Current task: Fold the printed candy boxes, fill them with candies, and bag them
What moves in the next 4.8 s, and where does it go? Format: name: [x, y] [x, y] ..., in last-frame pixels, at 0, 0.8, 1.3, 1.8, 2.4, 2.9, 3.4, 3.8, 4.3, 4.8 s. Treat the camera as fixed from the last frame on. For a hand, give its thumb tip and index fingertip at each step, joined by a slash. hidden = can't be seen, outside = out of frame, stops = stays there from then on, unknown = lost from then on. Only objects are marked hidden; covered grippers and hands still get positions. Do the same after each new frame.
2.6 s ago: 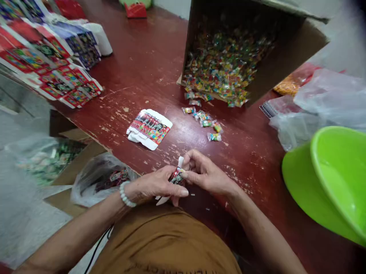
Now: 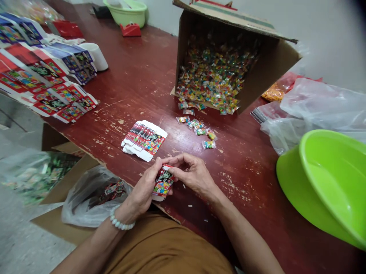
red printed candy box: [163, 183] [166, 181] [165, 181] [167, 183] [168, 183] [170, 183] [179, 188] [176, 180] [171, 179] [179, 179]
left hand: [164, 157]/[176, 159] [169, 157]/[177, 155] [170, 159]/[177, 155] [165, 155]/[177, 156] [167, 157]/[179, 156] [167, 157]/[181, 157] [182, 183]/[185, 160] [181, 176]/[182, 156] [177, 184]/[180, 161] [182, 188]/[188, 165]
right hand: [168, 169]/[169, 169] [170, 166]/[173, 171] [170, 165]/[172, 170] [169, 170]/[169, 169] [172, 169]/[176, 172] [172, 177]/[174, 173] [174, 179]/[169, 179] [178, 176]/[177, 158] [178, 172]/[175, 172] [180, 168]/[180, 172]

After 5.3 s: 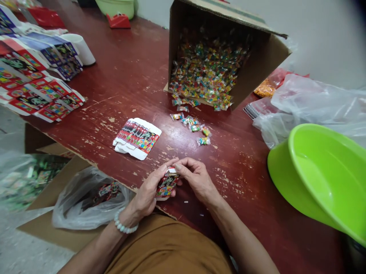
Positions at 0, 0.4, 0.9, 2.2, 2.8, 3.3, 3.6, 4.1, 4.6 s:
left hand: [169, 166]/[177, 161] [170, 167]/[176, 161] [168, 164]/[177, 159] [169, 165]/[180, 165] [166, 162]/[177, 161] [163, 161]/[176, 162] [163, 160]/[174, 157] [159, 163]/[175, 161] [163, 161]/[175, 161]
right hand: [175, 166]/[174, 170] [174, 164]/[175, 172] [172, 167]/[175, 174] [176, 174]/[175, 177] [173, 184]/[170, 173] [172, 182]/[167, 174] [173, 179]/[175, 159] [175, 173]/[174, 176] [177, 172]/[176, 167]

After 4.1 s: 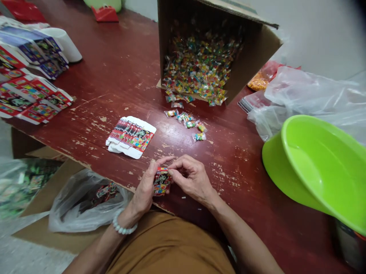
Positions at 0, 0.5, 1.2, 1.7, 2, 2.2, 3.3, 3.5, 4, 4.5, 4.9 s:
red printed candy box: [161, 182] [162, 183] [166, 182] [166, 187] [166, 187] [165, 188] [167, 176] [171, 173] [169, 174] [167, 169] [169, 171]
small wrapped candy: [199, 137] [199, 137] [199, 137] [199, 137] [199, 137] [199, 137] [199, 137] [199, 137] [195, 139] [181, 149] [178, 162]
left hand: [154, 161]/[170, 158] [158, 159]/[171, 159] [159, 164]/[171, 160] [161, 165]/[174, 167] [161, 163]/[175, 165] [161, 164]/[174, 164] [161, 161]/[164, 151] [160, 164]/[162, 154] [177, 180]/[179, 170] [180, 177]/[176, 165] [184, 178]/[177, 170]
right hand: [171, 171]/[170, 174] [172, 169]/[171, 164] [173, 172]/[176, 175] [172, 174]/[177, 174] [173, 174]/[170, 175] [172, 176]/[165, 171] [165, 185]/[177, 155] [175, 175]/[183, 157] [187, 142]/[192, 133] [185, 146]/[187, 139] [179, 154]/[176, 158]

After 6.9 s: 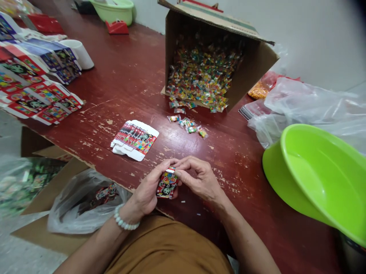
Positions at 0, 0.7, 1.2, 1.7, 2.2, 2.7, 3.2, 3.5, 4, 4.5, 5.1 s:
red printed candy box: [167, 184] [168, 185] [162, 170] [162, 164] [171, 194] [183, 238] [184, 215] [183, 215] [170, 209] [170, 209] [173, 211]
left hand: [172, 161]/[179, 161] [169, 160]/[181, 164] [162, 151]/[170, 148] [151, 147]/[160, 147] [177, 211]/[184, 192] [184, 201]/[196, 197] [186, 191]/[194, 184] [191, 194]/[189, 183] [169, 186]/[174, 180] [172, 187]/[177, 177] [175, 191]/[178, 185]
right hand: [176, 172]/[177, 176] [175, 169]/[170, 169] [165, 178]/[175, 148] [163, 179]/[175, 157] [181, 190]/[175, 186] [215, 232]/[210, 198] [198, 200]/[192, 193] [199, 183]/[194, 189] [183, 199]/[181, 196] [182, 194]/[186, 180] [190, 188]/[186, 193]

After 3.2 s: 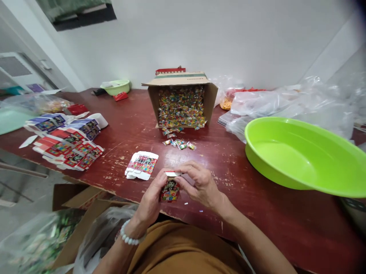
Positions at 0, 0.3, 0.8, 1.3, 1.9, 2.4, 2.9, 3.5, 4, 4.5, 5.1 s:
red printed candy box: [170, 189] [172, 192] [166, 193] [167, 193] [167, 194] [166, 195] [167, 197] [166, 199] [170, 198] stops
left hand: [169, 175]/[176, 173] [173, 176]/[176, 176] [162, 178]/[167, 177] [164, 179]/[170, 175] [166, 180]/[170, 180] [164, 178]/[171, 177] [165, 178]/[172, 181] [168, 181]/[174, 184] [164, 179]/[180, 183] unknown
right hand: [176, 178]/[172, 175] [178, 171]/[177, 176] [172, 185]/[171, 183] [171, 181]/[173, 174] [176, 178]/[172, 180] [174, 173]/[170, 175] [171, 181]/[169, 183] [170, 187]/[169, 187] [173, 179]/[173, 184] [174, 179]/[173, 187] [172, 183]/[170, 185]

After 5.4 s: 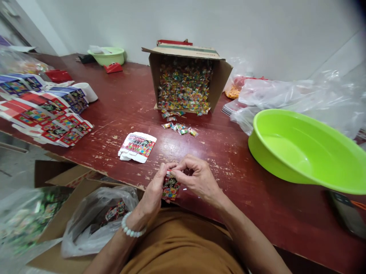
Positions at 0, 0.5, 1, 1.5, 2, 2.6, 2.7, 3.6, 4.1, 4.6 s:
red printed candy box: [170, 186] [170, 187] [169, 181] [160, 190] hidden hidden hidden hidden hidden hidden
flat red printed candy box: [143, 148] [143, 148] [143, 148] [143, 148] [143, 148] [145, 148] [144, 147] [154, 162] [170, 168] [176, 173]
flat red printed candy box: hidden hidden hidden hidden hidden hidden hidden [152, 165] [154, 166] [158, 172]
left hand: [167, 163]/[179, 163] [170, 167]/[178, 167] [163, 161]/[176, 163] [155, 168]/[169, 168] [98, 183]/[95, 175] [146, 159]/[135, 149] [146, 159]/[136, 149] [152, 154]/[162, 157] [151, 156]/[161, 160] [158, 171]/[169, 172]
right hand: [174, 170]/[175, 177] [174, 180]/[169, 173] [169, 190]/[172, 159] [158, 198]/[151, 169] [156, 150]/[158, 141] [150, 144]/[156, 138] [151, 143]/[156, 138] [155, 158]/[157, 149] [173, 154]/[178, 157] [162, 153]/[162, 154]

